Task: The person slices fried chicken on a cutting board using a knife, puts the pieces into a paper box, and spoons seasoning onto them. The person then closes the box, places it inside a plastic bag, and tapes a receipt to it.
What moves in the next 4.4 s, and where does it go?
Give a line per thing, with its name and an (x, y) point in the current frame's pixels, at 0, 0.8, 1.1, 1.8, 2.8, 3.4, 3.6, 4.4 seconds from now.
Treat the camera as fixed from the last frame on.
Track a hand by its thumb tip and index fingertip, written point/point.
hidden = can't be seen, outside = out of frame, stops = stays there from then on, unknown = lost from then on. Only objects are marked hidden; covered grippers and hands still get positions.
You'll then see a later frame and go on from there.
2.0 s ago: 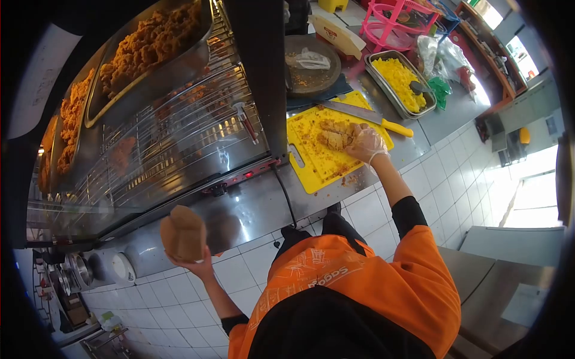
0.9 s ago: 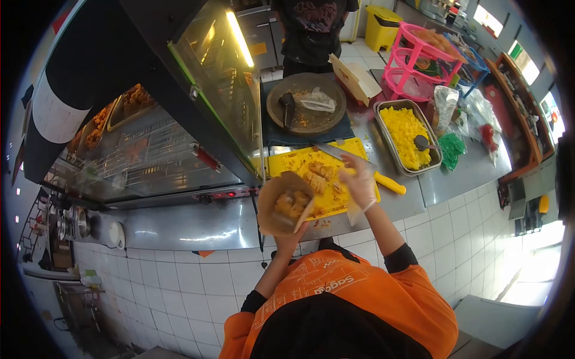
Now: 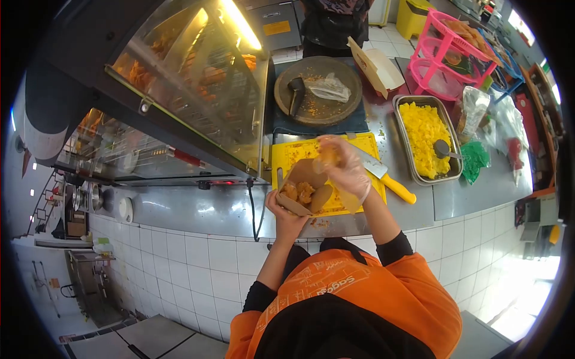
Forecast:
brown paper box: (304, 189) (279, 222) (289, 207) (254, 220) (273, 218) (211, 245) stops
handful of fried chicken slices: (327, 162) (279, 217) (286, 210) (257, 210) (270, 218) (206, 249) stops
piece of fried chicken: hidden (310, 169) (342, 157) (259, 227) (268, 231) (253, 231) hidden hidden
left hand: (310, 209)/(277, 190) (299, 226)/(259, 213) (303, 221)/(265, 212) (283, 229)/(262, 218) (289, 241)/(264, 199) (276, 271)/(283, 216) (261, 235)/(277, 181) (106, 206)/(69, 191)
right hand: (322, 166)/(318, 148) (306, 176)/(309, 167) (347, 149)/(336, 145) (321, 183)/(319, 171) (285, 236)/(297, 182) (354, 215)/(383, 174) (272, 186)/(301, 162) (289, 161)/(298, 148)

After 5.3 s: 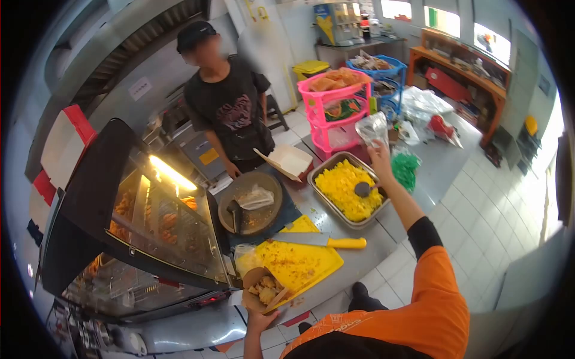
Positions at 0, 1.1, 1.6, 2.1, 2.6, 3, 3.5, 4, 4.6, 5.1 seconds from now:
brown paper box: (264, 291) (255, 345) outside outside outside hidden hidden outside outside (87, 347)
handful of fried chicken slices: (266, 290) (254, 344) outside outside outside hidden hidden outside outside (87, 346)
green measuring spoon: hidden (374, 89) (358, 133) (163, 349) outside outside outside (85, 335) (85, 321) (86, 326)
white paper receipt: hidden outside hidden hidden hidden hidden hidden hidden hidden (86, 349)
left hand: (280, 316)/(263, 294) (278, 344)/(249, 346) outside outside outside unknown
right hand: (369, 148)/(373, 141) (371, 98)/(378, 91) (380, 133)/(369, 130) (165, 342)/(163, 337) (137, 356)/outside outside outside (84, 336)/(84, 334) (86, 324)/(86, 323) (85, 326)/(87, 327)

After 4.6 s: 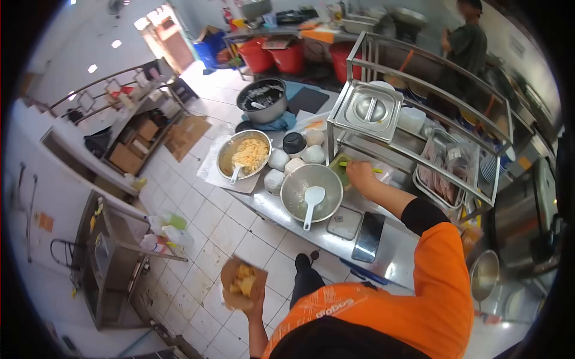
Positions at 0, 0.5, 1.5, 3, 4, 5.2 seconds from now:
brown paper box: (243, 284) (244, 205) (293, 159) (322, 161) (324, 164) (318, 157)
handful of fried chicken slices: (243, 281) (248, 203) (289, 163) (317, 164) (320, 166) (314, 162)
green measuring spoon: (359, 167) (350, 177) (360, 169) (339, 149) (353, 142) (354, 157)
white paper receipt: (223, 294) (220, 200) (261, 159) (286, 159) (290, 161) (283, 158)
left hand: (263, 290)/(236, 282) (255, 223)/(233, 201) (298, 179)/(273, 154) (327, 183)/(298, 154) (328, 185)/(299, 156) (324, 178)/(293, 152)
right hand: (351, 172)/(352, 170) (346, 176)/(350, 182) (361, 169)/(360, 175) (337, 154)/(346, 152) (342, 153)/(350, 147) (357, 168)/(356, 158)

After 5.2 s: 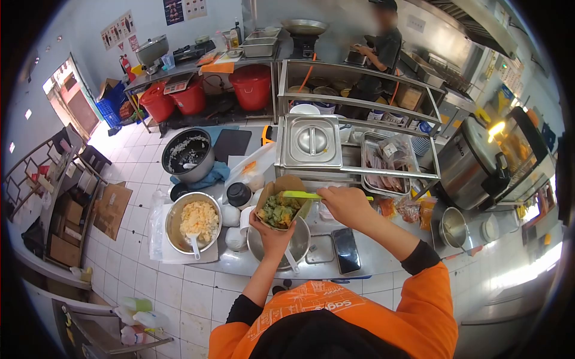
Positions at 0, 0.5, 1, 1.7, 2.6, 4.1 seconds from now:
brown paper box: (281, 206) (298, 212) (348, 241) (454, 291) (506, 260) (538, 241)
handful of fried chicken slices: (279, 211) (297, 215) (344, 244) (451, 292) (504, 260) (537, 241)
green measuring spoon: (322, 196) (333, 203) (384, 246) (480, 302) (515, 263) (540, 243)
white paper receipt: (247, 218) (264, 217) (312, 238) (443, 282) (501, 245) (536, 231)
left hand: (294, 222)/(256, 209) (308, 233)/(277, 212) (354, 262)/(329, 236) (450, 306)/(452, 283) (502, 267)/(505, 248) (535, 243)/(538, 233)
right hand: (328, 204)/(324, 196) (346, 213)/(339, 203) (393, 251)/(389, 244) (476, 310)/(483, 299) (512, 272)/(515, 268) (539, 248)/(540, 246)

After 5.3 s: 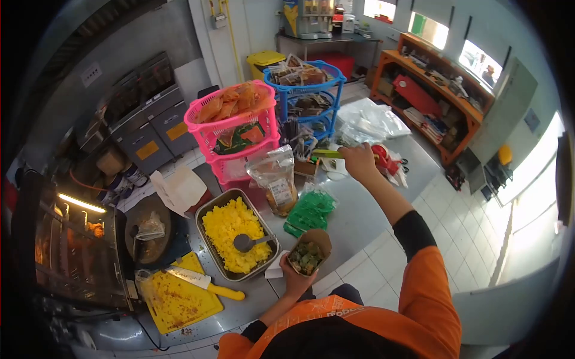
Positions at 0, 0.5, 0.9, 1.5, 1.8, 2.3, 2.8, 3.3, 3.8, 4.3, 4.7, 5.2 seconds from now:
brown paper box: (308, 253) (304, 246) (302, 246) (302, 246) (302, 246) (302, 246) (302, 246) (302, 246) (302, 246) (322, 261) (328, 255) (328, 245)
handful of fried chicken slices: (305, 258) (306, 244) (304, 245) (304, 245) (304, 245) (304, 245) (304, 245) (304, 245) (304, 245) (321, 261) (326, 254) hidden
green measuring spoon: (336, 154) (323, 128) (324, 145) stops
white paper receipt: (276, 267) (328, 230) (365, 199) (361, 218) (366, 208) (369, 217) (357, 208) (358, 208) (356, 207) (362, 199) stops
black pen: hidden hidden hidden hidden hidden hidden hidden (374, 209) (355, 205) (362, 187) stops
left hand: (316, 269)/(287, 254) (321, 267)/(287, 268) (370, 207)/(367, 200) (369, 223)/(354, 211) (373, 215)/(359, 201) (368, 218)/(347, 207) (367, 220)/(342, 205) (370, 222)/(345, 205) (342, 246)/(333, 240) (318, 266)/(290, 265) (330, 254)/(308, 242) (338, 259)/(318, 243)
right hand: (346, 159)/(342, 154) (317, 147)/(314, 147) (332, 157)/(323, 154) (372, 184)/(367, 164) (369, 190)/(361, 176) (277, 229)/(274, 229) (292, 206)/(283, 206) (372, 210)/(369, 211) (365, 204)/(353, 202) (322, 238)/(307, 235) (333, 247)/(325, 231) (335, 242)/(338, 230)

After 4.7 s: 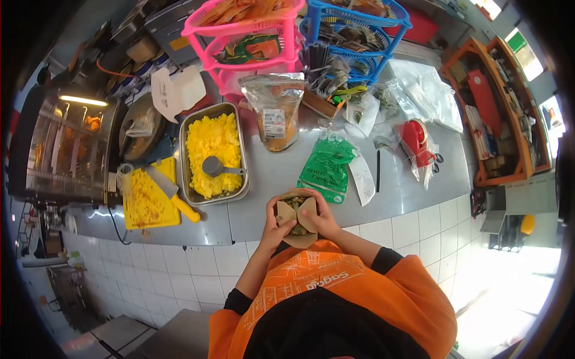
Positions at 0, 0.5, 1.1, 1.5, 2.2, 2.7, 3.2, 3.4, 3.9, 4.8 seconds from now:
brown paper box: (296, 218) (302, 208) (296, 207) (298, 211) (297, 215) (297, 214) (297, 217) (295, 219) (295, 217) (303, 178)
left hand: (295, 221)/(280, 195) (299, 233)/(286, 204) (302, 224)/(292, 194) (288, 202)/(292, 197) (290, 203)/(291, 199) (290, 202)/(293, 196) (290, 199)/(291, 196) (290, 200)/(291, 197) (291, 201)/(289, 193) (305, 199)/(318, 167)
right hand: (303, 214)/(305, 191) (309, 209)/(320, 197) (295, 210)/(297, 198) (297, 207)/(301, 197) (296, 207)/(297, 202) (295, 208)/(298, 203) (296, 207)/(297, 202) (296, 205)/(296, 200) (296, 205)/(297, 202) (339, 215)/(338, 212)

